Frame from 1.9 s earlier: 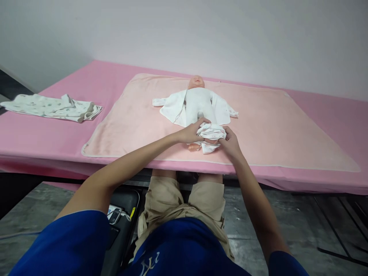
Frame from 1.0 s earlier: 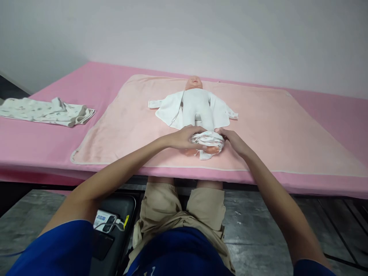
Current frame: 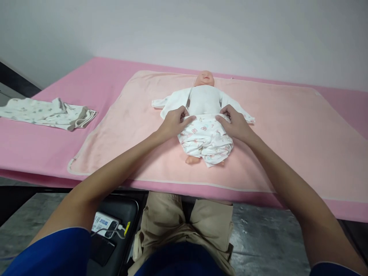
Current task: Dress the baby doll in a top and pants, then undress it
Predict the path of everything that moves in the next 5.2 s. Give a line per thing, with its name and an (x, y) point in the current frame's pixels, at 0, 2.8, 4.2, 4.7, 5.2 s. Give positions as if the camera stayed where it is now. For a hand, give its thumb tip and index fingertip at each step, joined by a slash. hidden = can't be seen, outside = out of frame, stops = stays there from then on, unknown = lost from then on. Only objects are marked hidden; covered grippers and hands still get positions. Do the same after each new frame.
white floral baby pants: (206, 138) (204, 129) (202, 125) (203, 124) (204, 122)
left hand: (194, 118)/(186, 120) (192, 91)/(195, 105) (197, 89)/(191, 100) unknown

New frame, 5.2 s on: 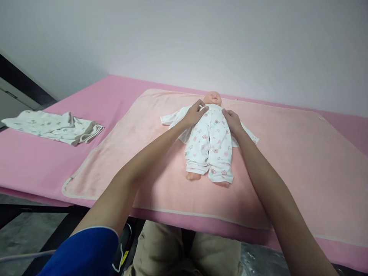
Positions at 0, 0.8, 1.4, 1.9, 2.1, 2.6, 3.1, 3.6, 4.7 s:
white floral baby pants: (210, 141) (207, 144) (211, 143) (210, 150) (211, 144) (212, 146) stops
left hand: (210, 107)/(204, 108) (197, 126)/(193, 123) (188, 167)/(187, 168) (191, 195)/(188, 189) (214, 191)/(207, 181) (216, 190)/(212, 183) (203, 181)/(199, 176) (192, 147)/(191, 144) (198, 150)/(201, 140)
right hand: (220, 105)/(224, 116) (210, 134)/(211, 130) (202, 180)/(205, 179) (220, 193)/(216, 183) (223, 188)/(227, 178) (238, 192)/(238, 185) (245, 174)/(243, 163) (228, 146)/(228, 147) (221, 154)/(235, 156)

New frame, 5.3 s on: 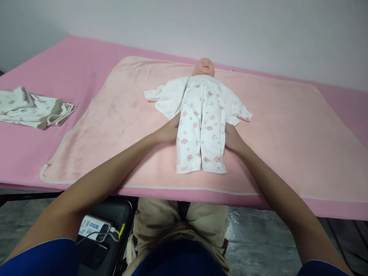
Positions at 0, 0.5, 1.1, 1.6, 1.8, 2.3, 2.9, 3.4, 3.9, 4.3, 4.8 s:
white floral baby pants: (202, 125) (202, 125) (211, 106) (214, 109) (207, 118) (199, 130) stops
baby doll: (202, 98) (203, 100) (208, 91) (206, 93) (204, 98) (201, 102) stops
left hand: (196, 128)/(197, 114) (201, 138)/(201, 126) (199, 113)/(200, 114) (205, 110)/(205, 107) (195, 135)/(197, 131) (172, 172)/(172, 154) (175, 121)/(178, 118) (179, 128)/(177, 127) (188, 130)/(192, 116) (170, 112)/(168, 112) (192, 88)/(190, 88)
right hand: (214, 127)/(212, 127) (206, 140)/(208, 140) (255, 89)/(231, 107) (266, 102)/(242, 107) (239, 138)/(230, 129) (225, 152)/(226, 156) (223, 129)/(226, 133) (219, 137)/(215, 138) unknown

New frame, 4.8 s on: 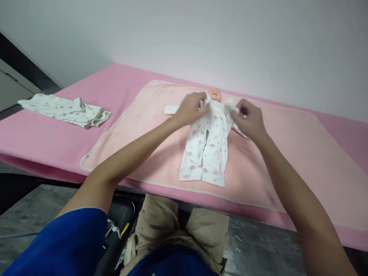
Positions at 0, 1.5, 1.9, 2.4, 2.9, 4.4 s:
white floral baby top: (214, 114) (209, 121) (209, 119) (206, 121) (207, 124) (207, 124)
left hand: (203, 109)/(201, 109) (190, 143)/(186, 137) (196, 124)/(194, 124) (210, 120)/(207, 120) stops
right hand: (230, 117)/(235, 120) (224, 149)/(232, 156) (214, 139)/(220, 135) (209, 122)/(212, 127) (211, 120)/(216, 120) (212, 123)/(214, 123)

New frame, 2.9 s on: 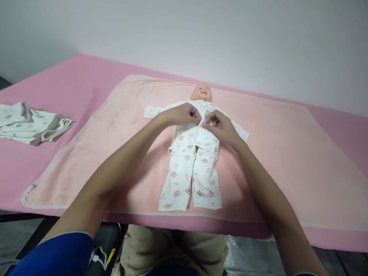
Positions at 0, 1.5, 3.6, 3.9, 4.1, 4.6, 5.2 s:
right hand: (202, 125)/(207, 123) (204, 127)/(206, 127) (202, 115)/(208, 112) (202, 113)/(207, 110) (203, 112)/(206, 109) (202, 112)/(208, 111) (202, 112)/(205, 111)

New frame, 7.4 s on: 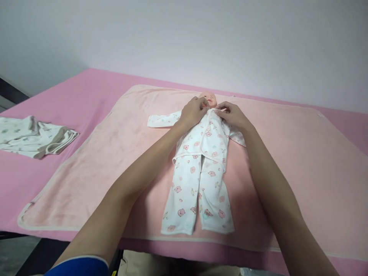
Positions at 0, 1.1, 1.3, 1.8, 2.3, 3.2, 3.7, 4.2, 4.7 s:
right hand: (212, 111)/(215, 110) (209, 107)/(213, 107) (208, 108)/(213, 106) (209, 108)/(213, 107) (210, 109)/(213, 106) (210, 108)/(212, 108) (208, 108)/(212, 108) (210, 109)/(214, 109) (244, 128)/(247, 131)

